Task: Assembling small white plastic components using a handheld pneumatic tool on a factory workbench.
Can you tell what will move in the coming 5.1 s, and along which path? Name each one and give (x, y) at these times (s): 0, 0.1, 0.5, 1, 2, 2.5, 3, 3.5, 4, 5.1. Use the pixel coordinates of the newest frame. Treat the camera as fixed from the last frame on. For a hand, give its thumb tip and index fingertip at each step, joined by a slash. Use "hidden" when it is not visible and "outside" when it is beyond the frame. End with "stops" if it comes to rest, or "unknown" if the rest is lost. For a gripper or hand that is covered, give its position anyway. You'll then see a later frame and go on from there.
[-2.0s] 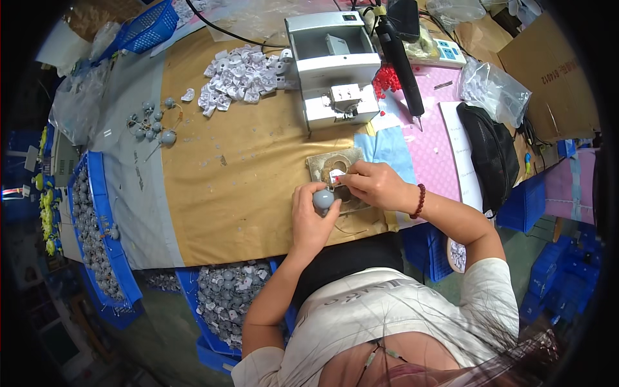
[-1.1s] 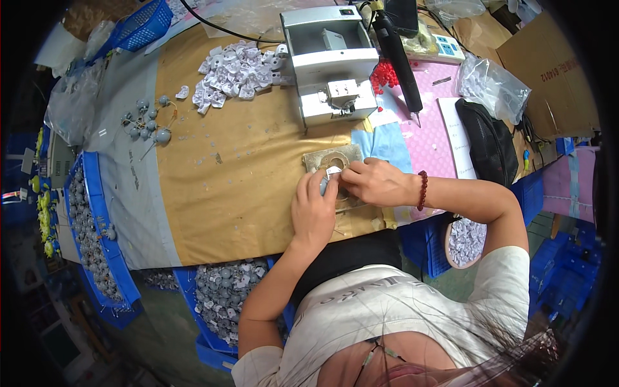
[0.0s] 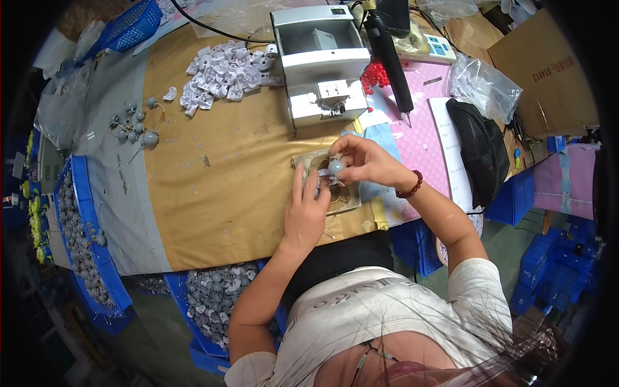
black powered screwdriver: (390, 61) (390, 61) (390, 61) (387, 57) (350, 84) (359, 130) (362, 170) (403, 63) (383, 58) (383, 58)
left hand: (317, 199)/(324, 181) (318, 198)/(322, 184) (323, 187)/(321, 172) (325, 185)/(323, 170) (323, 183)/(322, 167) (325, 185)/(320, 174) (327, 186)/(320, 171) (323, 185)/(319, 163) (324, 186)/(321, 170) (242, 313)/(236, 295)
right hand: (338, 176)/(330, 153) (334, 180)/(327, 159) (331, 175)/(327, 150) (383, 77)/(392, 57) (312, 137)/(317, 88) (317, 170)/(320, 125) (321, 189)/(317, 161) (382, 81)/(398, 59) (332, 162)/(329, 154) (379, 119)/(374, 110)

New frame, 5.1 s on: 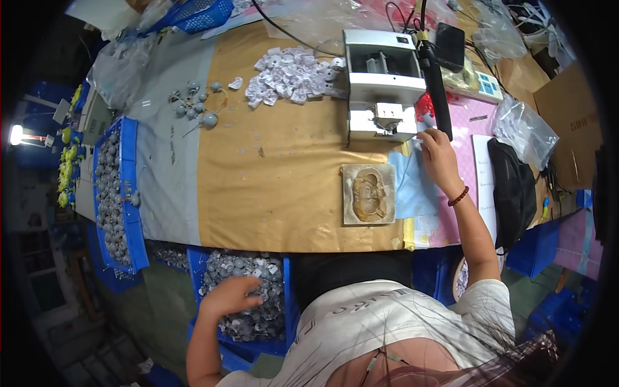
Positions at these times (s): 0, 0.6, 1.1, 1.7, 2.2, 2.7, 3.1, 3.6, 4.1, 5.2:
gray ball part with cord: (209, 120) (209, 120) (209, 120) (209, 120) (237, 132) (342, 218) (358, 220) (379, 195) (399, 171) (371, 180)
small white plastic housing: hidden (262, 106) (333, 178) (366, 190) (368, 189) (368, 189) (366, 189) (367, 187) (370, 188) (368, 192)
small white plastic housing: hidden (264, 114) (280, 139) stops
tiny red plastic insert: hidden hidden (402, 161) (367, 191) (368, 189) (368, 189) hidden hidden hidden hidden
left hand: (258, 299)/(257, 282) (267, 122)/(261, 114) (332, 191)/(329, 176) (265, 143)/(254, 125) (245, 139)/(233, 114) (350, 228)/(343, 205) (362, 229)/(361, 210) (356, 219)/(362, 196) (359, 212)/(367, 193) (361, 207)/(363, 194)
right hand: (424, 146)/(421, 137) (421, 150)/(419, 143) (402, 166)/(401, 162) (374, 200)/(371, 192) (376, 189)/(377, 163) (380, 206)/(374, 193) (377, 205)/(366, 191) (384, 208)/(372, 195) (395, 183)/(393, 163) (368, 191)/(379, 170)

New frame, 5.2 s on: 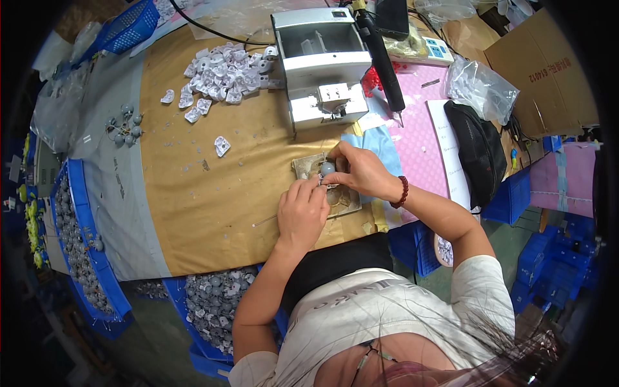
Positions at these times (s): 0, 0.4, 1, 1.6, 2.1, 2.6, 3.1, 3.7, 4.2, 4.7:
black powered screwdriver: (383, 61) (378, 58) (427, 46) (349, 81) (357, 118) (358, 116) (360, 127) (358, 163) (353, 153) (419, 61)
left hand: (323, 200)/(322, 187) (325, 188)/(322, 172) (325, 189)/(322, 172) (324, 187)/(320, 172) (325, 188)/(318, 179) (325, 189)/(317, 178) (324, 188)/(317, 178) (328, 190)/(322, 177) (321, 188)/(318, 177) (325, 190)/(321, 171)
right hand: (326, 182)/(334, 157) (380, 83)/(394, 59) (368, 64)/(385, 36) (310, 133)/(316, 84) (317, 170)/(321, 113) (317, 164)/(323, 107) (320, 167)/(323, 108) (320, 186)/(316, 145) (322, 183)/(317, 150) (407, 76)/(424, 61)

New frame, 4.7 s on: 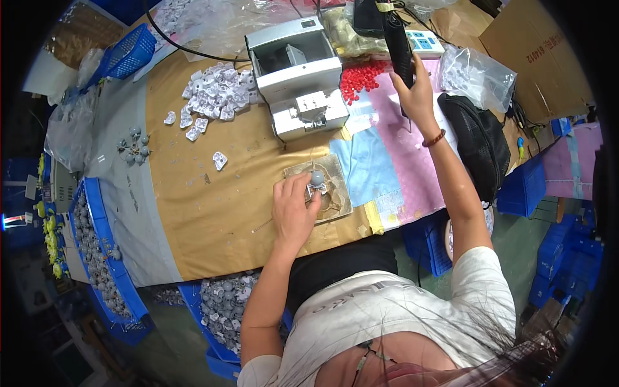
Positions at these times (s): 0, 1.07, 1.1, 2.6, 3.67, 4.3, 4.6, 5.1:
black powered screwdriver: (401, 56) (376, 63) stops
gray ball part with cord: hidden hidden hidden hidden (201, 193) (296, 221) (304, 219) (329, 201)
small white plastic housing: (220, 161) (220, 161) (220, 161) (312, 188) hidden (311, 187) stops
left hand: (315, 195)/(309, 178) (252, 297)/(247, 283) (247, 311)/(242, 297) (154, 159)/(137, 155) (222, 196)/(197, 179) (312, 224)/(296, 208) (316, 219)/(303, 206) (310, 213)/(305, 193)
right hand: (387, 74)/(402, 56) (352, 117)/(351, 114) (353, 113)/(351, 106) (330, 198)/(320, 190) (285, 186)/(269, 173) (325, 194)/(315, 188) (327, 197)/(313, 188) (336, 205)/(317, 190)

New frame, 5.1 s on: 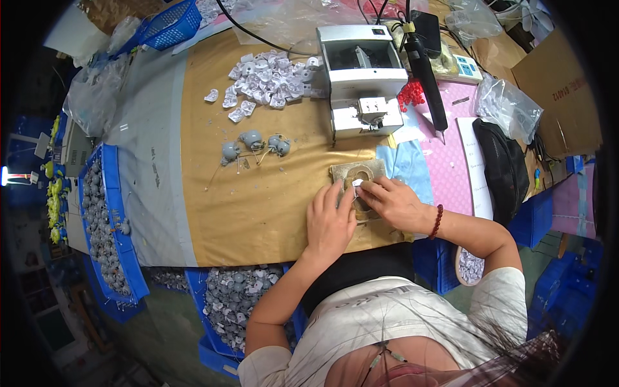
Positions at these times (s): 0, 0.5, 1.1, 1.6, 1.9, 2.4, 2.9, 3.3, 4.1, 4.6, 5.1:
black powered screwdriver: (427, 81) (427, 81) (427, 81) (427, 81) (427, 81) (422, 74) (490, 81) (386, 43) (395, 143) (395, 181) (410, 96)
gray ball part with cord: (372, 203) (396, 189) (379, 162) (358, 180) (359, 180) (362, 179) (363, 179) (362, 178) hidden hidden (359, 178)
left hand: (351, 213)/(351, 192) (352, 209)/(358, 190) (349, 209)/(357, 192) (350, 210)/(357, 194) (354, 210)/(356, 194) (359, 198)/(359, 178) (359, 195)/(359, 178) (360, 194)/(359, 177) (357, 194)/(354, 186) (359, 196)/(358, 181) (355, 194)/(351, 177)
right hand: (377, 208)/(361, 191) (401, 195)/(393, 181) (383, 175)/(384, 165) (364, 191)/(357, 181) (365, 192)/(354, 181) (420, 92)/(436, 69) (441, 75)/(464, 47) (353, 66)/(362, 41) (359, 176)/(359, 131) (356, 198)/(354, 177) (384, 127)/(392, 98)

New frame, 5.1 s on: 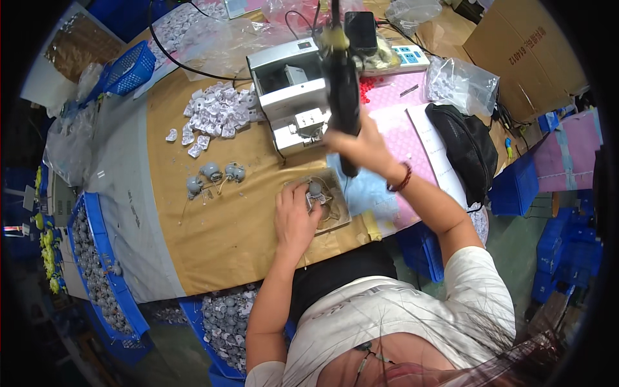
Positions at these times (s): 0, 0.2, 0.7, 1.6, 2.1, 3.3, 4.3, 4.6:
black powered screwdriver: (343, 102) (388, 71) (361, 80) stops
gray ball part with cord: (193, 185) (193, 185) (193, 185) (193, 185) (193, 185) (193, 185) (266, 217) (304, 238)
left hand: (314, 204)/(308, 189) (320, 203)/(314, 188) (318, 206)/(312, 195) (238, 264)/(233, 253) (255, 131)/(254, 116) (253, 195)/(241, 181) (279, 225)/(271, 219) (312, 238)/(306, 231)
right hand: (323, 136)/(329, 106) (381, 90)/(393, 67) (316, 180)/(315, 176) (360, 121)/(352, 112) (357, 121)/(355, 116) (324, 201)/(323, 195) (311, 205)/(292, 193) (332, 202)/(322, 197)

